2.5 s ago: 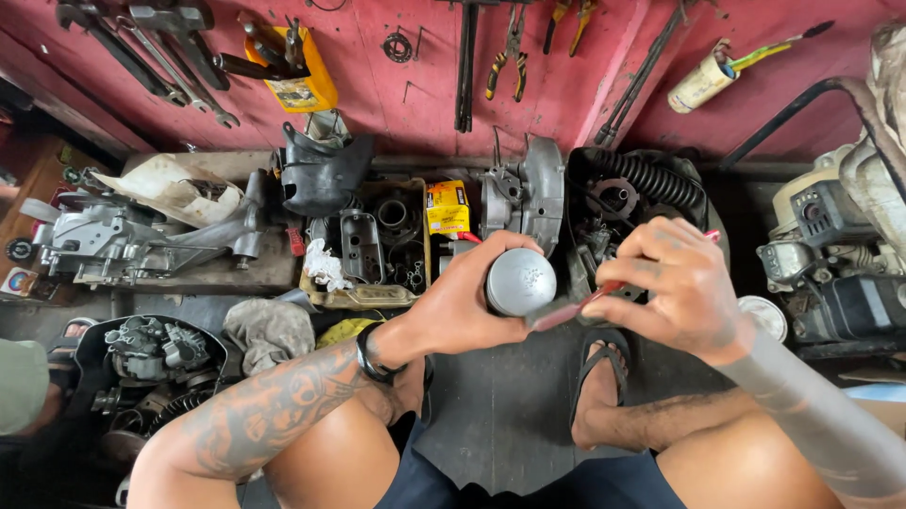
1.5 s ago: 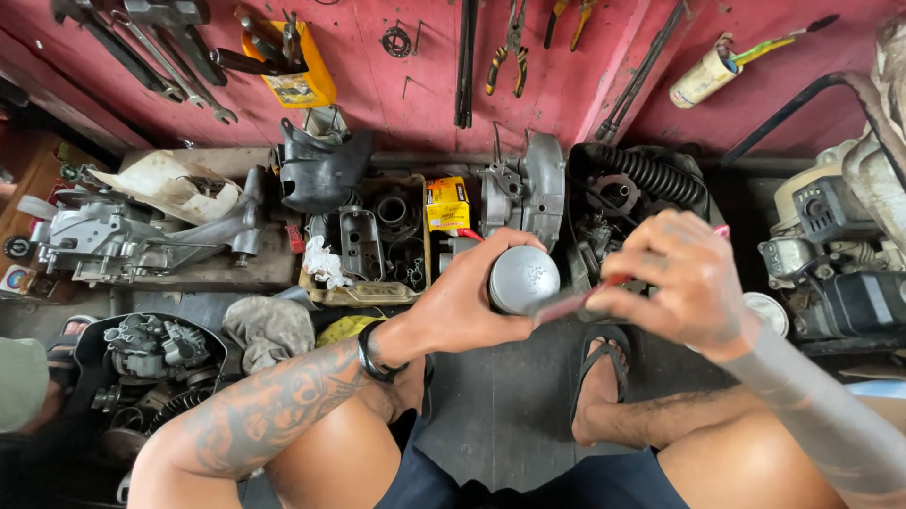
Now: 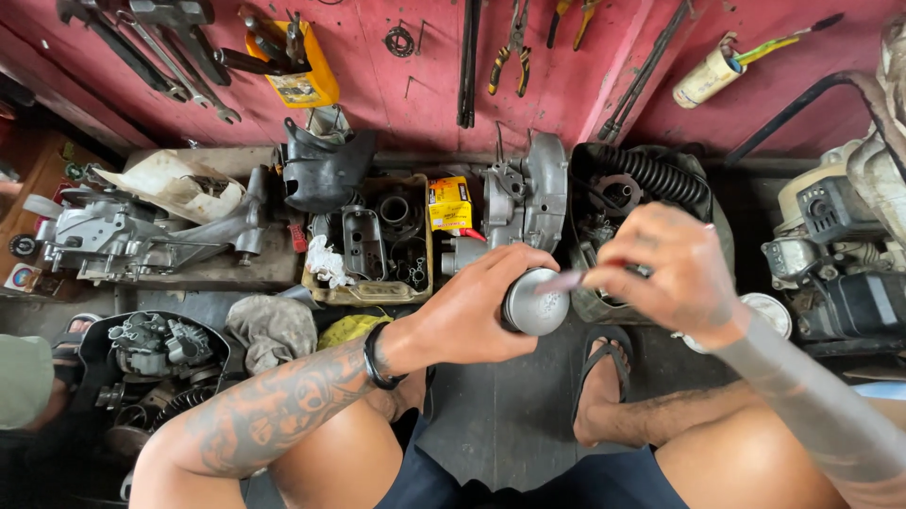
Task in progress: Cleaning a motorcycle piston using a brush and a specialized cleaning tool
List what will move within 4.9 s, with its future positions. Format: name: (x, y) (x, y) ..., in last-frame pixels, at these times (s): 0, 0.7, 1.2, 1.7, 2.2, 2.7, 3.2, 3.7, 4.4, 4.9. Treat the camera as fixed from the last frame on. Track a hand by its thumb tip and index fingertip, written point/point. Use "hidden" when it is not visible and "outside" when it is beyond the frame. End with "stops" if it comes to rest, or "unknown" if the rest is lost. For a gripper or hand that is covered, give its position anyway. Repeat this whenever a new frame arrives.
red-handled cleaning tool: (595, 274) (602, 269) (641, 246) (615, 268) (610, 267) (618, 271) (597, 292) (603, 287) (598, 298) (602, 296)
left hand: (526, 331)/(557, 264) (530, 333)/(558, 262) (524, 341)/(549, 270) (525, 322)/(539, 255) (527, 323)/(541, 257) (517, 312)/(546, 247) (521, 319)/(550, 255) stops
right hand: (582, 274)/(610, 276) (602, 269)/(618, 266) (644, 245)/(630, 252) (621, 268)/(604, 283) (611, 271)/(593, 278) (609, 272)/(604, 287) (575, 312)/(607, 296) (577, 304)/(617, 284) (570, 320)/(612, 292) (577, 312)/(624, 286)

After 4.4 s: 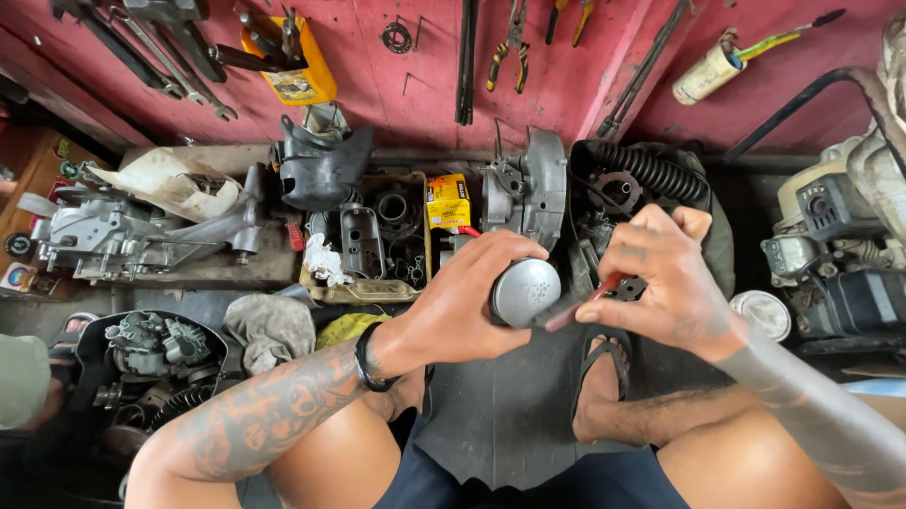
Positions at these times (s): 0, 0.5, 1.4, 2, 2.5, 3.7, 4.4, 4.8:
right hand: (569, 317)/(611, 288) (575, 308)/(622, 282) (568, 312)/(615, 285) (588, 296)/(631, 277) (588, 297)/(635, 277) (572, 316)/(623, 294) (588, 293)/(633, 275) (571, 317)/(621, 294)

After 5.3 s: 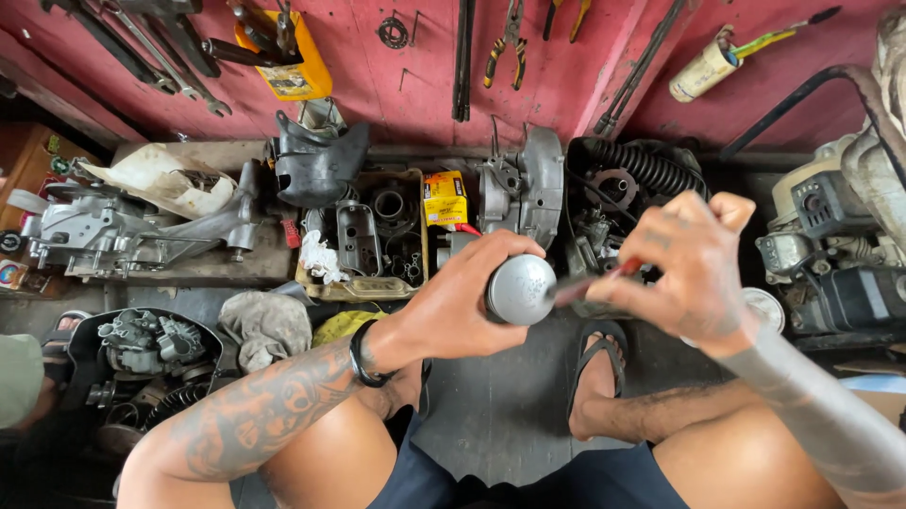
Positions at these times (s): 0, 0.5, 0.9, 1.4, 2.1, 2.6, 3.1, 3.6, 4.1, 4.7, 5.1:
silver motorcycle piston: (521, 288) (527, 294) (532, 309) (529, 308) (533, 308) (532, 307) (532, 307) (532, 305) (533, 304) (532, 295) (530, 295)
red-handled cleaning tool: (604, 279) (602, 269) (585, 294) (591, 277) (570, 312) (583, 289) (587, 274) (576, 300) (569, 307) (583, 276) (581, 279)
left hand: (521, 325)/(539, 255) (524, 326)/(543, 264) (523, 340)/(546, 279) (520, 339)/(554, 274) (520, 346)/(557, 275) (525, 342)/(556, 275) (525, 341)/(555, 276) (525, 340)/(555, 274) (534, 331)/(559, 269) (525, 332)/(553, 262) (525, 333)/(554, 261)
right hand: (583, 290)/(629, 276) (586, 280)/(624, 265) (555, 317)/(606, 291) (557, 284)/(616, 273) (537, 327)/(595, 301) (546, 300)/(606, 282) (559, 285)/(610, 269) (537, 322)/(600, 288) (533, 325)/(591, 292) (536, 292)/(605, 264) (535, 299)/(605, 266)

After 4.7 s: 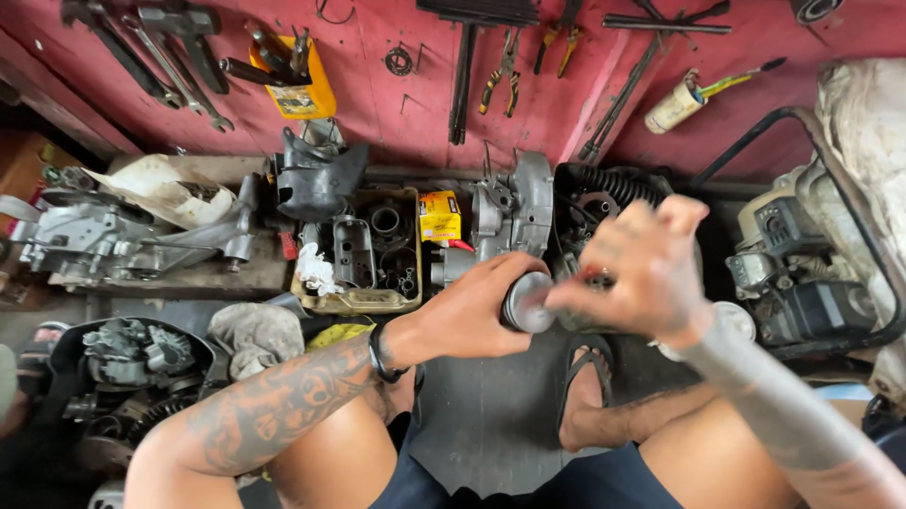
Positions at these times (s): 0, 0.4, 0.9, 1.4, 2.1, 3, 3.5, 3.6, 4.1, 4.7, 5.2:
silver motorcycle piston: (529, 301) (528, 301) (500, 296) (499, 297) (504, 297) (530, 261) (518, 263) (512, 270) (522, 269) (514, 266) (506, 263)
red-handled cleaning tool: (578, 281) (576, 284) (598, 255) (567, 301) (569, 270) (588, 221) (568, 258) (569, 252) (565, 261) (566, 262) (539, 278)
left hand: (523, 336)/(549, 270) (524, 336)/(551, 269) (505, 331)/(517, 265) (523, 328)/(516, 272) (514, 333)/(510, 269) (535, 295)/(537, 230) (519, 292)/(527, 234) (516, 296)/(520, 239) (527, 295)/(528, 241) (526, 293)/(518, 242) (523, 284)/(511, 240)
right hand: (535, 295)/(598, 271) (534, 301)/(598, 272) (578, 261)/(621, 266) (544, 312)/(590, 297) (556, 289)/(579, 263) (596, 220)/(597, 235) (565, 250)/(564, 260) (566, 249)/(567, 257) (550, 266)/(563, 255) (545, 261)/(570, 260) (522, 282)/(550, 271)

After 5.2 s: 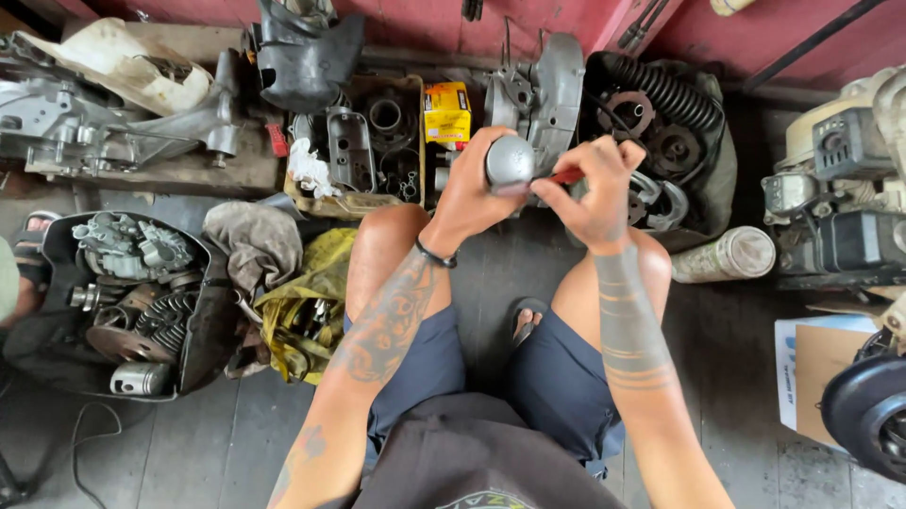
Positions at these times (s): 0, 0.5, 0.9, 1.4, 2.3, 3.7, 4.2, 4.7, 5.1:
silver motorcycle piston: (510, 163) (513, 168) (511, 169) (511, 166) (514, 166) (509, 169) (509, 171) (511, 180) (507, 193)
red-handled cleaning tool: (545, 181) (571, 164) (565, 168) (557, 170) (553, 170) (554, 176) (548, 186) stops
left hand: (527, 187)/(517, 134) (522, 191)/(520, 143) (515, 190)/(515, 141) (517, 189)/(515, 141) (520, 189)/(518, 138) (524, 192)/(513, 138) (526, 196)/(516, 141) (526, 206)/(519, 153) (524, 218)/(517, 165)
right hand: (526, 185)/(559, 173) (563, 160)/(585, 163) (554, 166)/(576, 166) (551, 167)/(571, 166) (534, 169)/(560, 171) (534, 174)/(561, 174) (530, 184)/(558, 179) (526, 197)/(558, 182) (531, 197)/(554, 184)

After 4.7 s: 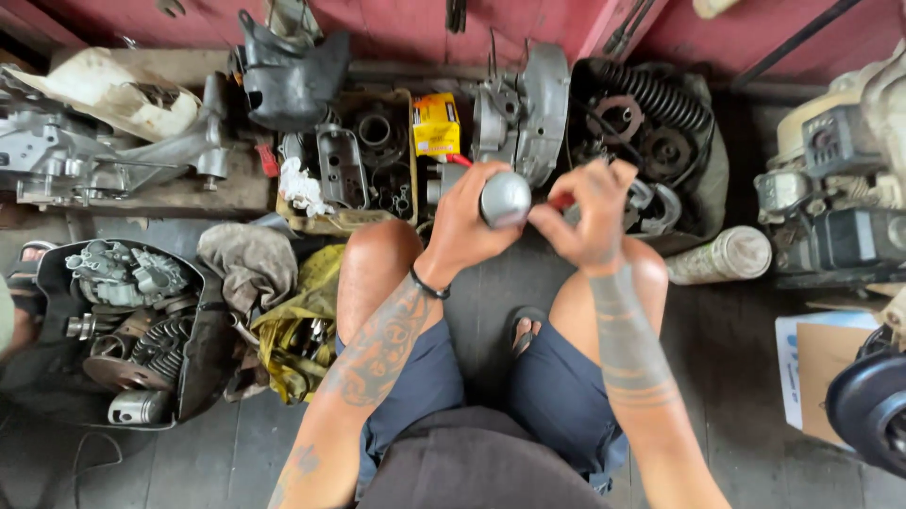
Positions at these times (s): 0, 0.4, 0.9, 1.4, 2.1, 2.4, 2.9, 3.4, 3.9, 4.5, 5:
red-handled cleaning tool: (544, 208) (542, 210) (526, 223) (552, 192) (533, 212) (537, 215) (557, 195) (526, 224) (553, 202) stops
right hand: (518, 216)/(551, 199) (524, 217)/(548, 201) (508, 228)/(536, 213) (536, 194)/(565, 189) (509, 214)/(541, 205) (518, 216)/(550, 211) (545, 198)/(574, 191) (505, 224)/(540, 218) (535, 200)/(566, 199) (540, 200)/(574, 200) (544, 198)/(574, 201)

